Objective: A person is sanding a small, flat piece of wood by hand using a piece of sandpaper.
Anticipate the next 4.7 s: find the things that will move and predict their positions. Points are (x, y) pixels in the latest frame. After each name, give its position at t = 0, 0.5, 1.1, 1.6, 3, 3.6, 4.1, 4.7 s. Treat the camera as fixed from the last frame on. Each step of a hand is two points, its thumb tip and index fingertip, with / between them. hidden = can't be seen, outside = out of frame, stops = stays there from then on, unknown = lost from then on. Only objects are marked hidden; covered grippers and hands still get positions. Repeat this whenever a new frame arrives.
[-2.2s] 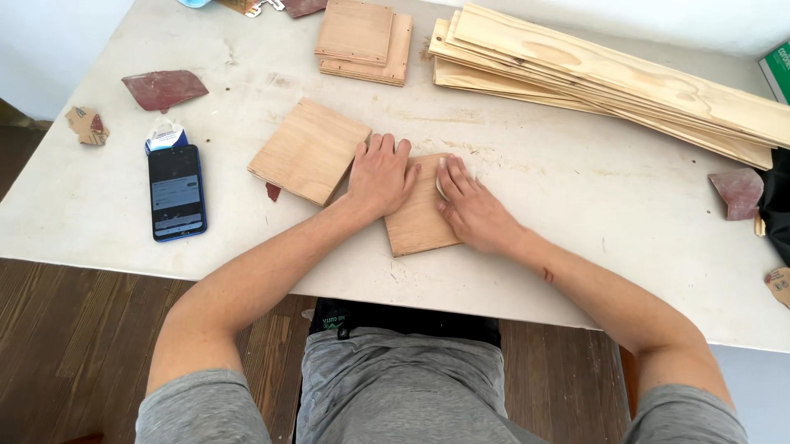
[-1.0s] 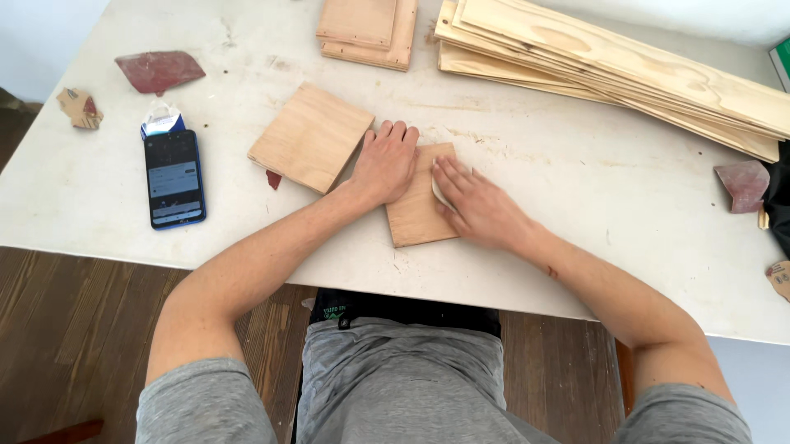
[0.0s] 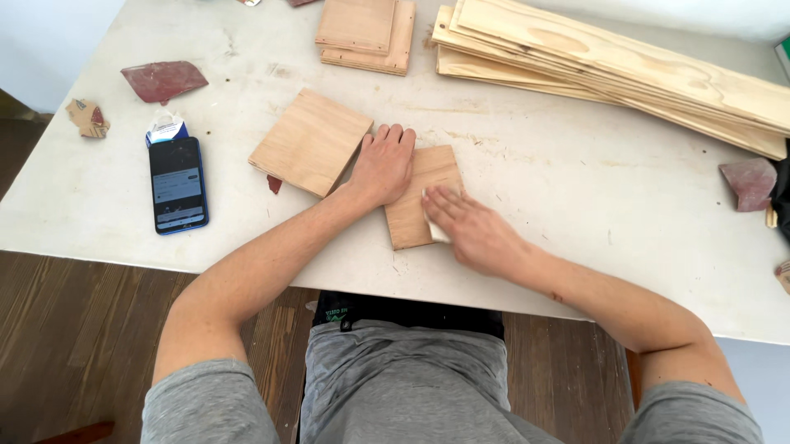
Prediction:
small square plywood board: (421, 199) (420, 197) (423, 200) (423, 201) (419, 200) (422, 201) (423, 203) (434, 208)
white-backed piece of sandpaper: (441, 217) (447, 195) (439, 180) (449, 189) (445, 218) (449, 231) (444, 208) (462, 146)
right hand: (463, 230)/(424, 199) (463, 220)/(437, 185) (435, 209)/(429, 169) (444, 219)/(441, 177) (435, 247)/(430, 201) (442, 260)/(433, 213) (435, 231)/(431, 190) (454, 159)/(450, 130)

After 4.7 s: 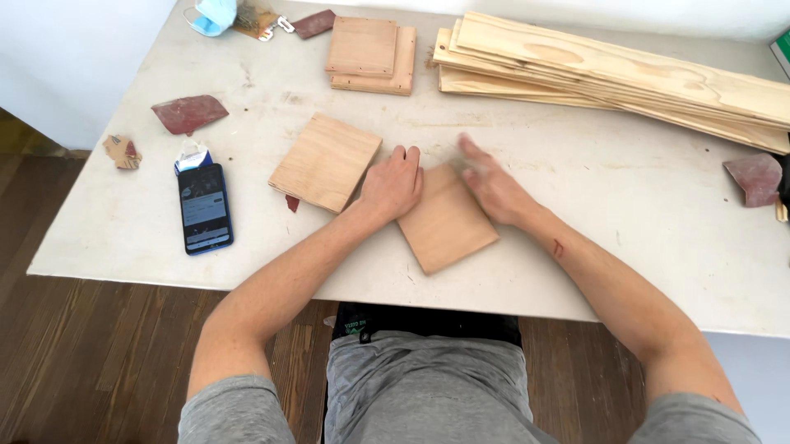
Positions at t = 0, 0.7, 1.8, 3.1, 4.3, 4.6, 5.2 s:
small square plywood board: (443, 218) (450, 203) (446, 195) (451, 166) (476, 182) stops
white-backed piece of sandpaper: (467, 158) (534, 133) (464, 193) (531, 153) (511, 151) (455, 229) (498, 168)
left hand: (417, 169)/(413, 167) (455, 252)/(457, 175) (452, 236)/(441, 158) (457, 176)/(443, 145) (453, 228)/(477, 169) (450, 230)/(464, 214) (453, 231)/(476, 179)
right hand: (460, 170)/(454, 144) (534, 130)/(538, 95) (456, 217)/(447, 180) (534, 177)/(534, 117) (498, 188)/(490, 138) (475, 263)/(440, 214) (495, 217)/(472, 159)

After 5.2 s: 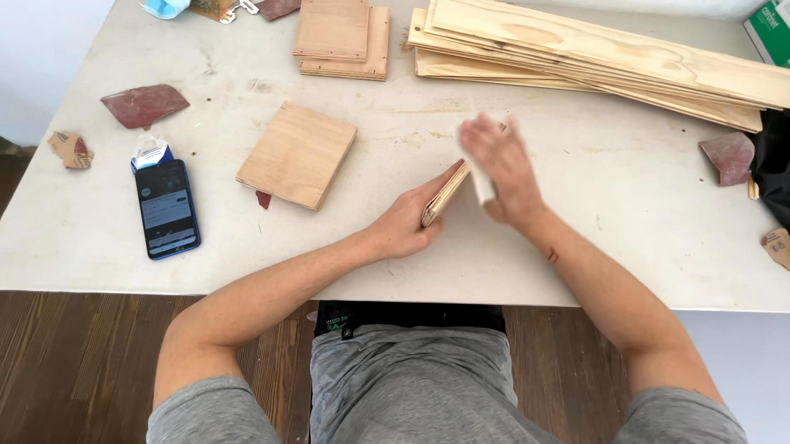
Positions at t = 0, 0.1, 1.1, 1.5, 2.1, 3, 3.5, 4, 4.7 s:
white-backed piece of sandpaper: (481, 155) (490, 153) (494, 117) (446, 185) (484, 147) (484, 145) (493, 138) (477, 157) (442, 205)
left hand: (437, 221)/(459, 167) (437, 222)/(462, 165) (433, 225)/(463, 162) (435, 223)/(454, 193) (434, 223)/(460, 169) (435, 224)/(462, 179) (432, 223)/(461, 167) (433, 223)/(460, 170) (428, 221)/(447, 196)
right hand: (480, 206)/(453, 146) (480, 175)/(461, 137) (507, 145)/(498, 111) (457, 189)/(437, 172) (484, 163)/(467, 136) (486, 176)/(468, 137) (493, 172)/(475, 128) (478, 185)/(459, 145) (456, 225)/(430, 196)

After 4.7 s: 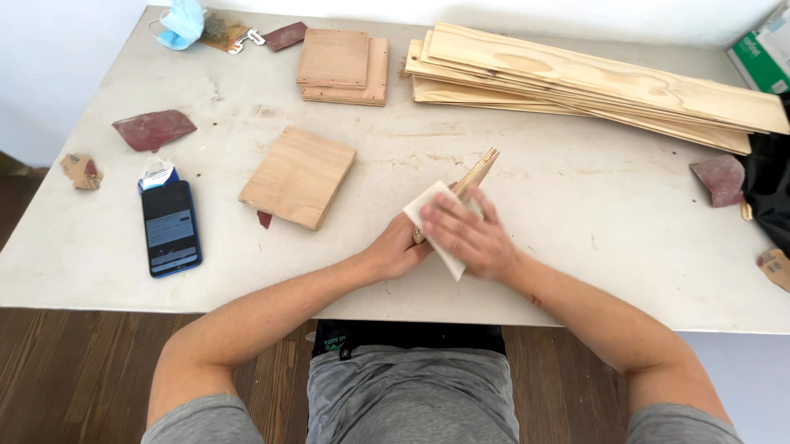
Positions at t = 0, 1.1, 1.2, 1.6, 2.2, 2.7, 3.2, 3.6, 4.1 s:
white-backed piece of sandpaper: (438, 226) (477, 166) (485, 156) (485, 154) (469, 187) (468, 181) (495, 146) (480, 160) (493, 151)
left hand: (425, 241)/(444, 216) (425, 238)/(451, 189) (423, 239)/(454, 182) (422, 238)/(452, 180) (418, 237)/(447, 180) (419, 234)/(446, 181) (421, 237)/(452, 181) stops
right hand: (452, 245)/(427, 217) (482, 192)/(459, 159) (484, 182)/(466, 150) (474, 185)/(461, 158) (458, 212)/(443, 183) (458, 203)/(450, 167) (471, 190)/(465, 149) (461, 204)/(454, 160) (469, 192)/(467, 144)

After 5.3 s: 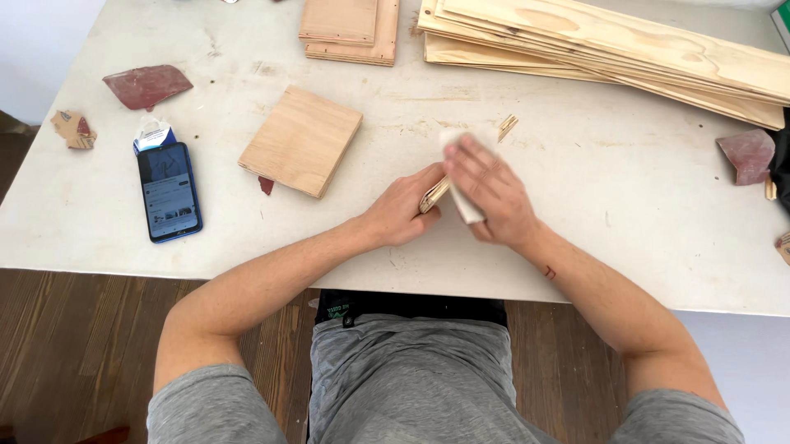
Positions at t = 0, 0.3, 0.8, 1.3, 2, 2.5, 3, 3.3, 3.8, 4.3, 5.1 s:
small square plywood board: (467, 165) (466, 165) (465, 164) (464, 163) (465, 163) (463, 161) (476, 171) (467, 168) (466, 163) (448, 199) (450, 206)
white-backed piece of sandpaper: (464, 173) (468, 171) (460, 176) (460, 169) (500, 131) (461, 167) (451, 200) (496, 141) (472, 154) (481, 138) (442, 179)
left hand: (428, 213)/(462, 166) (429, 212)/(462, 167) (427, 212)/(454, 177) (431, 208)/(452, 183) (429, 209)/(464, 155) (428, 204)/(456, 169) (437, 213)/(452, 191) (427, 209)/(464, 160) (430, 208)/(457, 167) (438, 186)/(425, 132) (432, 218)/(417, 145)
right hand: (457, 209)/(446, 160) (459, 206)/(449, 157) (456, 217)/(437, 170) (458, 208)/(438, 166) (479, 167)/(469, 135) (465, 202)/(447, 156) (463, 248)/(432, 191) (480, 185)/(470, 136) (465, 200)/(449, 148) (482, 157)/(463, 126) (446, 196)/(425, 171)

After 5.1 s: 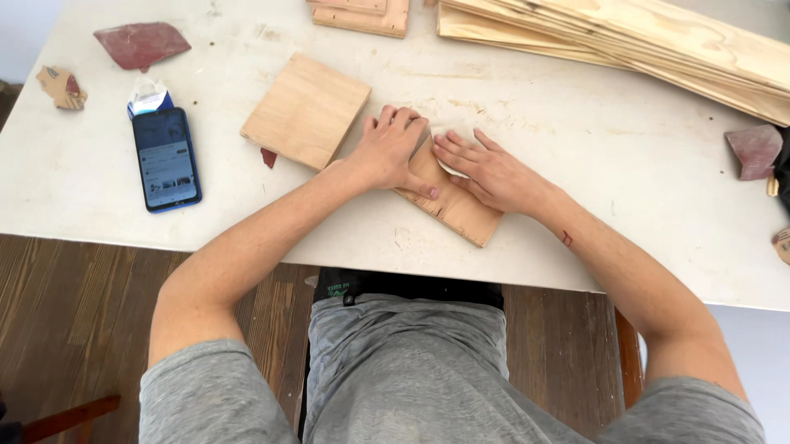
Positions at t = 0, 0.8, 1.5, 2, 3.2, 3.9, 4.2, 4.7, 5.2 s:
white-backed piece of sandpaper: (452, 160) (483, 186) (473, 184) (450, 209) (471, 235) (484, 253) (444, 214) (452, 237) (446, 226)
left hand: (439, 200)/(427, 124) (440, 202)/(426, 129) (441, 199)/(442, 126) (435, 140)/(440, 134) (430, 140)/(451, 133) (429, 142)/(451, 136) (424, 142)/(452, 133) stops
right hand: (454, 178)/(434, 152) (487, 215)/(463, 191) (480, 218)/(454, 197) (465, 243)/(432, 222) (493, 265)/(449, 241) (510, 279)/(463, 250) (466, 246)/(427, 219) (469, 264)/(435, 231) (468, 260)/(429, 219)

